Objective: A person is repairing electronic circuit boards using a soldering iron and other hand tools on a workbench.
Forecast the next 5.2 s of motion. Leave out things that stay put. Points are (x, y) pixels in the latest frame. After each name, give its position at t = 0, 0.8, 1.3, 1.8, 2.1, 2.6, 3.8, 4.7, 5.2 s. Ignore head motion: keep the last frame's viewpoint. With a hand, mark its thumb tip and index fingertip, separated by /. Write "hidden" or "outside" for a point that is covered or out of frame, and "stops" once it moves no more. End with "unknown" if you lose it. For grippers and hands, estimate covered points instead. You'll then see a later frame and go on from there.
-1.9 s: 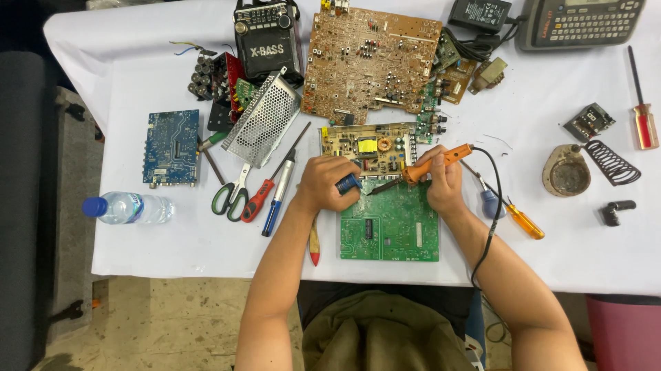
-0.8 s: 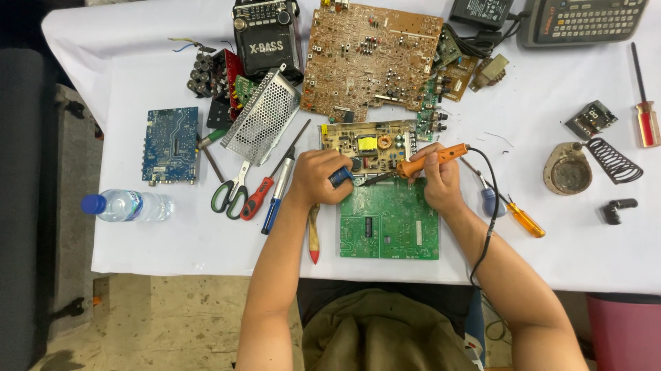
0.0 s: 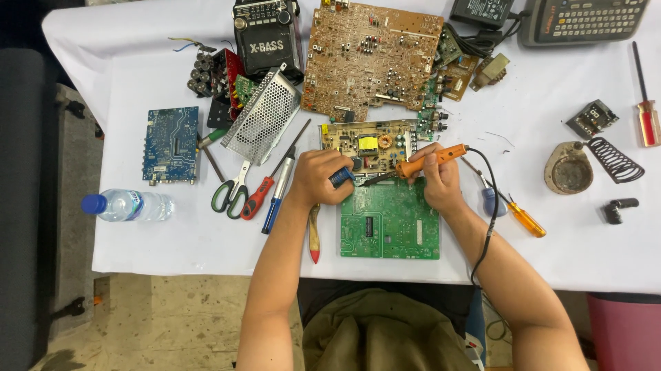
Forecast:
orange soldering iron: (414, 165) (414, 165) (414, 165) (420, 166) (553, 189) outside (628, 196) stops
blue solder spool: (341, 176) (341, 177) (341, 177) (340, 180) (343, 180) (343, 180) (358, 162) (303, 188) (306, 205)
left hand: (357, 177)/(350, 174) (357, 177)/(350, 174) (358, 178)/(350, 175) (356, 180)/(350, 178) (359, 182)/(350, 178) (355, 177)/(354, 177) (371, 172)/(361, 158) (318, 185)/(305, 176) (321, 200)/(308, 191)
right hand: (432, 153)/(410, 160) (433, 153)/(411, 160) (434, 153)/(411, 160) (443, 152)/(417, 160) (620, 212)/(558, 179) outside outside (394, 152)/(412, 141) (396, 149)/(409, 136)

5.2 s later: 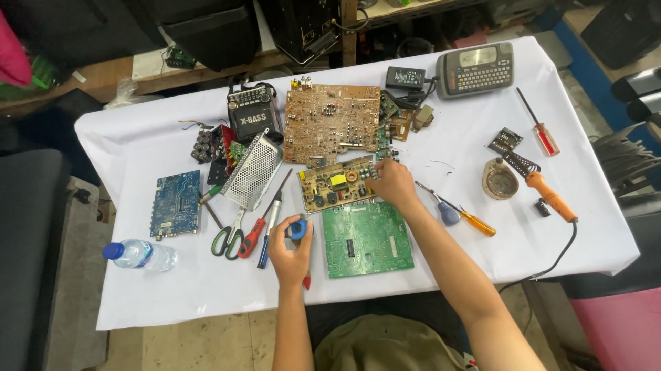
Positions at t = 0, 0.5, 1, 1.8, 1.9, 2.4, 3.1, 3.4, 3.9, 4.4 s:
blue solder spool: (297, 229) (300, 231) (302, 232) (303, 233) (302, 233) (306, 232) (306, 231) (308, 232) (304, 226) (302, 197)
power supply board with yellow transformer: (340, 183) (340, 184) (339, 183) (338, 180) (342, 175) (455, 138) (443, 149) (440, 153) stops
left hand: (309, 224)/(298, 217) (313, 225)/(302, 219) (315, 226)/(304, 221) (314, 227)/(305, 224) (313, 228)/(304, 225) (317, 228)/(308, 225) (317, 227)/(307, 225) (319, 228)/(310, 225) (314, 224)/(305, 218) (307, 198)/(304, 185)
right hand: (367, 182)/(376, 172) (367, 181)/(375, 172) (364, 191)/(377, 183) (363, 174)/(368, 168) (374, 167)/(378, 161) (490, 136)/(503, 135) (480, 148)/(484, 149) (477, 150)/(482, 150) (462, 148)/(481, 145) (434, 157)/(461, 138)

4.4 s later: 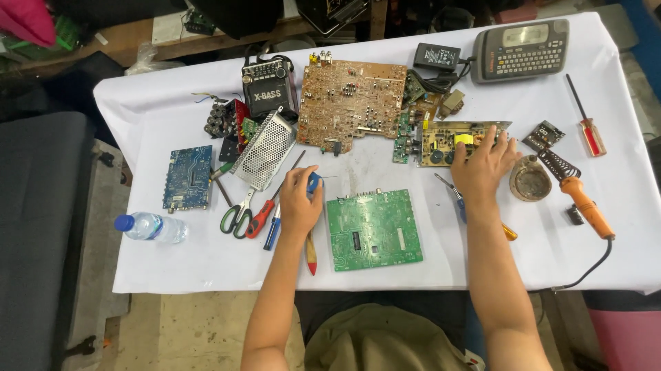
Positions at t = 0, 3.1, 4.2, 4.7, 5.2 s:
large green circuit board: (373, 230) (373, 230) (381, 211) (384, 210) (387, 207)
left hand: (318, 182)/(316, 168) (262, 319)/(250, 295) (359, 204)/(346, 186) (354, 176)/(344, 173) (353, 174)/(348, 173)

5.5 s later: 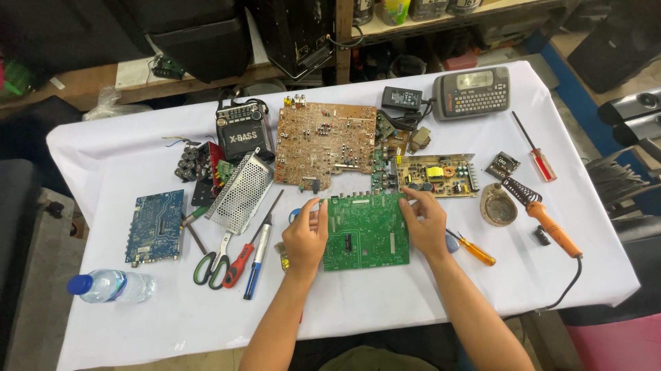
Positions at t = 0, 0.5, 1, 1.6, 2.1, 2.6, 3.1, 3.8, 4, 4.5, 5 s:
large green circuit board: (366, 232) (366, 223) (368, 225) (367, 250) (366, 260) (366, 259) (366, 258) (366, 259) (366, 256) stops
left hand: (324, 205)/(320, 202) (323, 211)/(315, 202) (322, 212)/(320, 209) (322, 275)/(323, 270) (332, 304)/(331, 292) (336, 297)/(328, 287) (341, 298)/(333, 287) (347, 304)/(336, 294) (349, 304)/(338, 296) (348, 301)/(340, 294) (359, 296)/(352, 288)
right hand: (403, 201)/(404, 190) (412, 201)/(419, 188) (413, 204)/(416, 196) (417, 263)/(420, 262) (412, 289)/(415, 289) (413, 290)/(411, 289) (408, 268)/(405, 257) (406, 260)/(402, 254) (404, 257)/(401, 249) stops

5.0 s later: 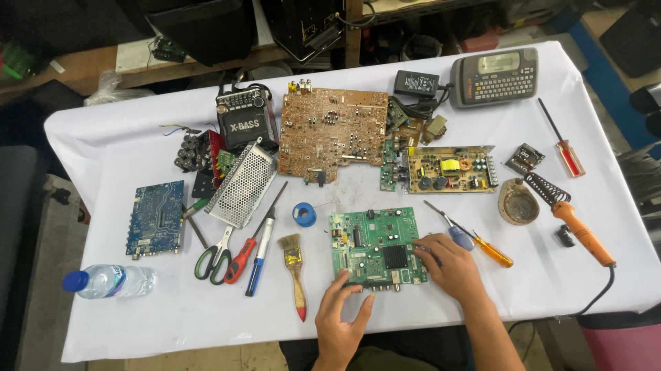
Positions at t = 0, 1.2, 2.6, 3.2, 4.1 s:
left hand: (370, 298)/(362, 289) (373, 292)/(366, 290) (369, 291)/(367, 292) (360, 287)/(359, 288) (304, 241)/(274, 217)
right hand: (417, 252)/(415, 245) (421, 246)/(418, 242) (420, 243)/(417, 237) (422, 243)/(419, 238) (442, 238)/(441, 238)

